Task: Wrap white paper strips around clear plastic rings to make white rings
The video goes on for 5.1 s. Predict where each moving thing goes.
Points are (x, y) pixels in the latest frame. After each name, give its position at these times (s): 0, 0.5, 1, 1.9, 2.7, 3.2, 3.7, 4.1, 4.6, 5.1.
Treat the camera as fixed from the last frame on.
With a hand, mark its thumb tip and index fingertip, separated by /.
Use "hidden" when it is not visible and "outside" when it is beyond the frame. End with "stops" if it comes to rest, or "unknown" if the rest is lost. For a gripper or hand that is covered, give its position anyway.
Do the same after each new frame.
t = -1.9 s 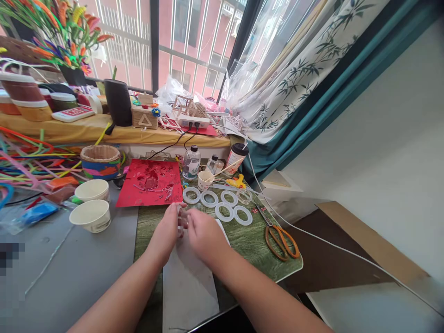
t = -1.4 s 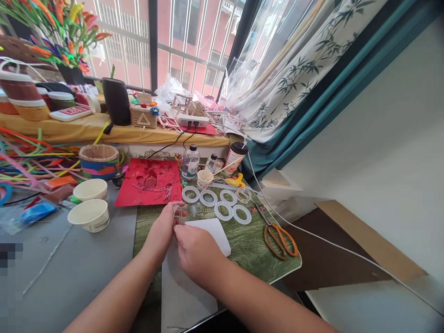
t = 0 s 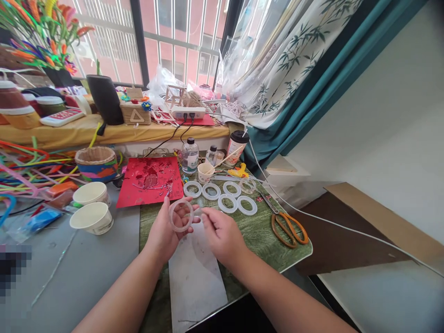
clear plastic ring: (181, 216) (189, 216) (193, 220) (201, 222) (205, 223) (197, 226) (207, 224) (197, 223) (201, 223) (190, 229)
small folded white paper strip: (198, 214) (209, 211) (209, 211) (214, 209) (218, 209) (211, 214) (217, 211) (210, 209) (213, 209) (201, 208)
left hand: (173, 195)/(192, 198) (185, 199)/(190, 204) (193, 206)/(194, 210) (201, 212)/(203, 214) (204, 216)/(208, 213) (197, 208)/(196, 223) (205, 216)/(209, 218) (187, 201)/(197, 218) (193, 205)/(201, 209) (183, 203)/(197, 206)
right hand: (201, 220)/(192, 218) (209, 213)/(205, 220) (205, 212)/(204, 219) (210, 208)/(213, 218) (213, 209)/(217, 219) (208, 214)/(213, 225) (215, 210)/(221, 219) (209, 210)/(211, 217) (210, 210)/(212, 217) (199, 207)/(194, 215)

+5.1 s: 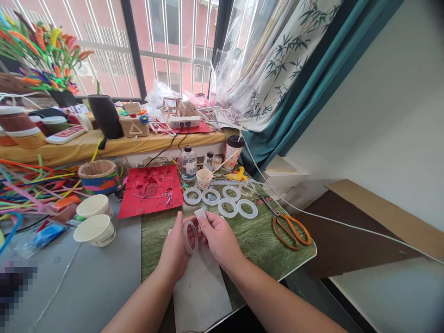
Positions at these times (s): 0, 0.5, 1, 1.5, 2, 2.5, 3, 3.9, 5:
clear plastic ring: (191, 237) (186, 233) (182, 230) (189, 226) (195, 234) (195, 230) (193, 231) (191, 228) (188, 226)
small folded white paper strip: (201, 215) (187, 218) (184, 221) (188, 221) (192, 222) (195, 222) (193, 221) stops
left hand: (183, 211)/(197, 213) (175, 210)/(192, 210) (173, 210)/(187, 205) (198, 223)/(194, 209) (206, 238)/(204, 219) (198, 227)/(196, 213) (195, 219)/(199, 218) (186, 214)/(195, 213) (184, 212)/(195, 212)
right hand: (198, 214)/(194, 222) (193, 222)/(185, 219) (180, 226)/(179, 219) (200, 219)/(204, 222) (199, 239)/(205, 251) (195, 222)/(196, 233) (193, 229)/(192, 243) (195, 228)/(191, 240) (195, 227)/(189, 237)

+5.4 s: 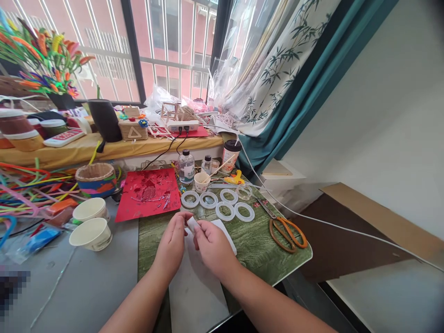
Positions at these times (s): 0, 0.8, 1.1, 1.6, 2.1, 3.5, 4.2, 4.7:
small folded white paper strip: (192, 224) (190, 224) (188, 225) (182, 233) (183, 236) (184, 221) (186, 225) (190, 220)
right hand: (193, 227)/(191, 239) (192, 231)/(192, 245) (190, 231)/(186, 243) (185, 248)/(177, 248) (187, 246)/(182, 246) (181, 222)/(182, 228) (182, 230)/(189, 243) (186, 222)/(189, 235)

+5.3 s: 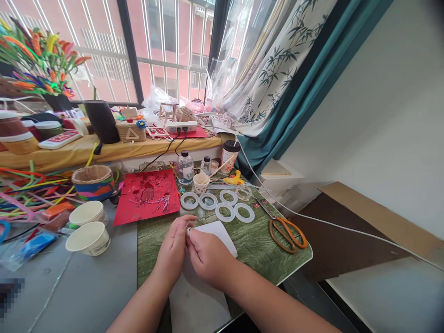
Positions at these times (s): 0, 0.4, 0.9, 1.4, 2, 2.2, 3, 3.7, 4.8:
small folded white paper strip: (189, 231) (190, 233) (193, 223) (188, 234) (184, 237) (188, 224) (184, 236) (181, 235) (188, 217)
left hand: (183, 220)/(194, 219) (184, 221)/(195, 218) (184, 219)/(192, 216) (184, 219)/(194, 217) (180, 216)/(190, 216) (180, 217)/(192, 217) (179, 216)/(191, 216) (177, 215)/(187, 218) (176, 213)/(185, 217)
right hand: (187, 242)/(190, 251) (188, 242)/(193, 251) (190, 233)/(194, 245) (190, 241)/(192, 250) (187, 246)/(186, 250) (190, 239)/(188, 245) (188, 244)/(185, 248) (186, 245)/(182, 247) (188, 235)/(184, 237)

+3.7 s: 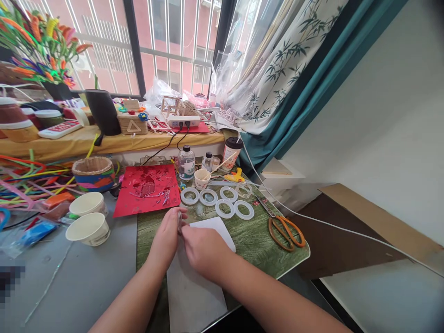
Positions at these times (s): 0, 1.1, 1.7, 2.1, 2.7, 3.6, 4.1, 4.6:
small folded white paper strip: (180, 228) (188, 211) (182, 219) (182, 218) (184, 231) (179, 218) (190, 212) (177, 226)
left hand: (177, 209)/(186, 213) (176, 207)/(185, 211) (178, 212)/(187, 213) (181, 213)/(188, 215) (176, 209)/(184, 213) (174, 210)/(186, 210) (172, 208)/(183, 207) (168, 208)/(180, 206)
right hand: (185, 238)/(181, 240) (187, 229)/(184, 231) (182, 232)/(180, 237) (188, 235)/(183, 233) (187, 242)/(188, 254) (180, 233)/(174, 233) (192, 218)/(184, 207) (179, 242)/(169, 238)

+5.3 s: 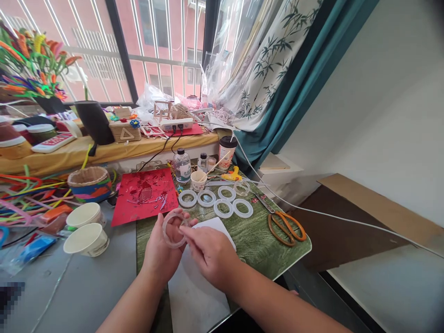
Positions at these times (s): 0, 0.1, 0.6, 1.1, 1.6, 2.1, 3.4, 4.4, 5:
left hand: (165, 211)/(180, 212) (163, 211)/(182, 213) (160, 212)/(179, 210) (171, 216)/(183, 208) (174, 216)/(186, 210) (174, 215)/(187, 211) (177, 215)/(188, 213) (173, 214)/(186, 216) (173, 216)/(185, 217)
right hand: (188, 243)/(176, 233) (187, 234)/(181, 229) (180, 229)/(174, 231) (182, 228)/(181, 237) (182, 225)/(181, 235) (186, 238)/(182, 244) (186, 233)/(182, 241) (185, 231)/(179, 238) (183, 233)/(182, 242)

